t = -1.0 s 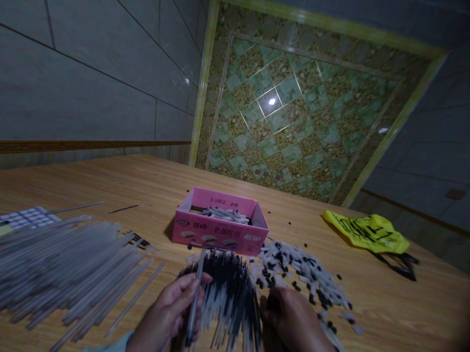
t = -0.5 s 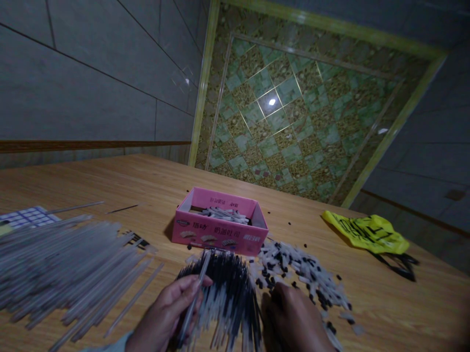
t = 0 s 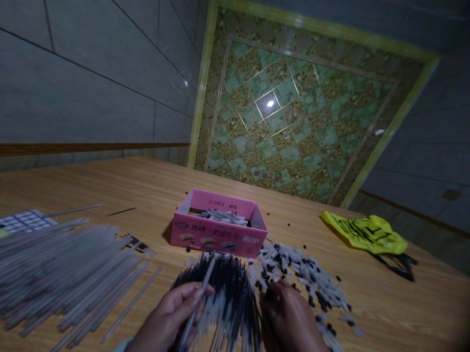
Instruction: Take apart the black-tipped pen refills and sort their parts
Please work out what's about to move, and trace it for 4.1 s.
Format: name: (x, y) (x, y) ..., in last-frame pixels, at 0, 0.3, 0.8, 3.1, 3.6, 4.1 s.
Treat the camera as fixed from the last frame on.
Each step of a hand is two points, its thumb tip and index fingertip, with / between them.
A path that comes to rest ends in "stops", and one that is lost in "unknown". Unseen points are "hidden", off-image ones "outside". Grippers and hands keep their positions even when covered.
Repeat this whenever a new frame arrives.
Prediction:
translucent pen barrel: (198, 301) (201, 303) (203, 302) (224, 323) (220, 324) (221, 318)
right hand: (275, 302)/(270, 305) (271, 286)/(267, 290) (271, 287)/(268, 287) (249, 302)/(244, 313) (243, 302)/(246, 329) (242, 294)/(251, 325)

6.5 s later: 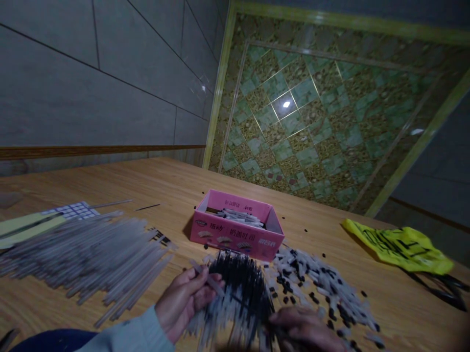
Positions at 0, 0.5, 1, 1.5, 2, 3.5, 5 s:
translucent pen barrel: (208, 280) (220, 282) (224, 295) (230, 302) (232, 296) (234, 302) (234, 309)
black pen refill: hidden hidden (280, 295) (257, 299) hidden hidden hidden
left hand: (213, 273)/(209, 272) (220, 288)/(228, 278) (216, 299)/(235, 292) (221, 310)/(242, 303) (221, 307)/(239, 297) (222, 311)/(240, 302) (215, 314)/(237, 310)

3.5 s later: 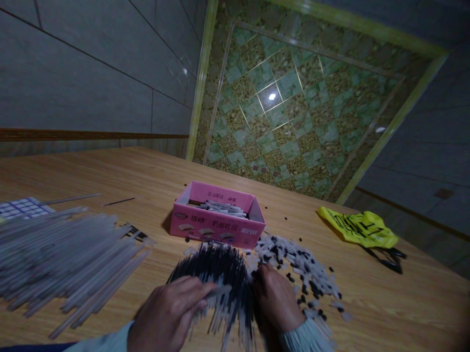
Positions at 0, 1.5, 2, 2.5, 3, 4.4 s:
translucent pen barrel: (214, 291) (213, 298) (213, 302) (211, 298) (212, 301) (195, 279)
small black end plug: hidden (234, 295) (232, 300) (230, 294) (232, 298) (167, 257)
left hand: (201, 302)/(220, 291) (194, 305)/(218, 298) (194, 310)/(217, 305) (196, 307)/(216, 302) (196, 308)/(218, 304) (198, 269)/(192, 270)
right hand: (263, 282)/(259, 280) (234, 303)/(235, 295) (235, 300)/(233, 302) (234, 297)/(234, 297) (233, 298)/(236, 308) (223, 307)/(217, 313)

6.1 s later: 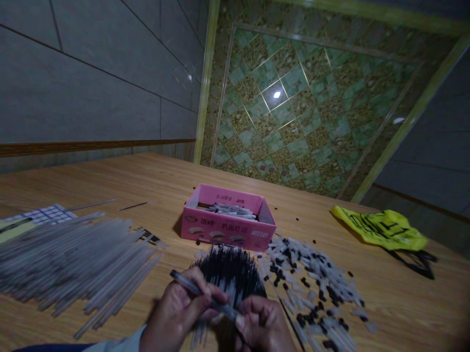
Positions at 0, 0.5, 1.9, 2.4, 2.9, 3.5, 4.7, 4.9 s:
translucent pen barrel: (204, 295) (236, 265) hidden hidden hidden hidden hidden hidden
translucent pen barrel: hidden hidden (194, 267) (205, 277) (202, 274) (204, 281) (205, 277) (204, 277)
black pen refill: hidden hidden hidden hidden (257, 285) (222, 324) hidden hidden
left hand: (218, 292)/(205, 298) (178, 263)/(177, 254) (200, 274)/(205, 269) (211, 282)/(213, 280) (206, 266)/(202, 264) (208, 267)/(204, 267) (200, 275)/(201, 269) (206, 274)/(203, 270)
right hand: (237, 318)/(243, 327) (263, 280)/(264, 283) (260, 227)/(262, 232) (278, 312)/(274, 307) (259, 303)/(264, 310) (228, 351)/(236, 344) (271, 278)/(266, 276) (257, 286)/(256, 275)

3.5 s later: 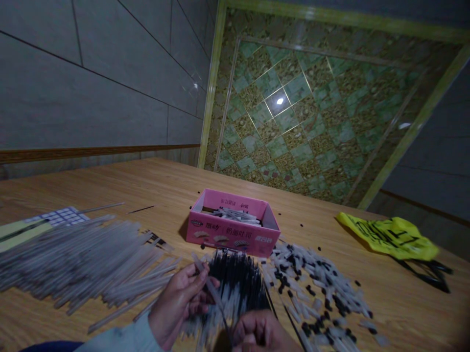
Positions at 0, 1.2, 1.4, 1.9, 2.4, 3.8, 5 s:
translucent pen barrel: (209, 285) (210, 281) (210, 280) (210, 284) (214, 287) stops
small black end plug: hidden hidden (260, 285) (242, 306) stops
left hand: (213, 270)/(209, 270) (205, 278)/(206, 272) (211, 277)/(209, 273) (217, 279)/(213, 280) (216, 276)/(212, 283) (225, 289)/(212, 285) (222, 285)/(212, 281)
right hand: outside/(241, 348) (275, 284)/(270, 281) (261, 290)/(260, 280) (247, 317)/(245, 305) (247, 315)/(245, 313) (245, 303)/(248, 330) (244, 310)/(249, 330)

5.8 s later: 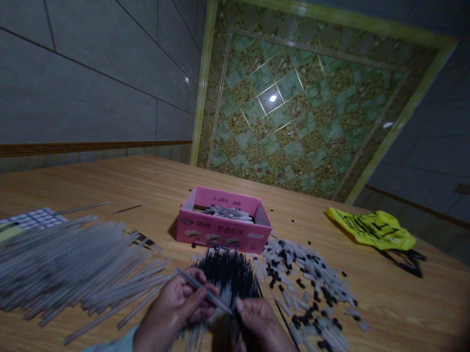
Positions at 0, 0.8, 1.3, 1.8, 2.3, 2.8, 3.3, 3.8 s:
translucent pen barrel: (206, 291) (198, 291) (220, 308) (223, 302) (223, 306) (223, 309) (227, 276) (236, 265)
small black end plug: (235, 314) (191, 335) hidden hidden hidden hidden hidden hidden
small translucent pen cap: hidden hidden (247, 282) (246, 290) (242, 299) (241, 307) (252, 284) (258, 280)
left hand: (210, 284)/(202, 280) (203, 277)/(208, 267) (220, 316)/(233, 316) (216, 312)/(226, 320) (215, 313)/(223, 321) (203, 317)/(224, 310) (193, 279)/(206, 267) (151, 281)/(158, 274)
right hand: (239, 294)/(237, 328) (267, 280)/(263, 260) (252, 280)/(252, 274) (246, 291)/(245, 285) (245, 295)/(241, 302) (242, 294)/(251, 317) (256, 278)/(259, 297) (263, 272)/(260, 297)

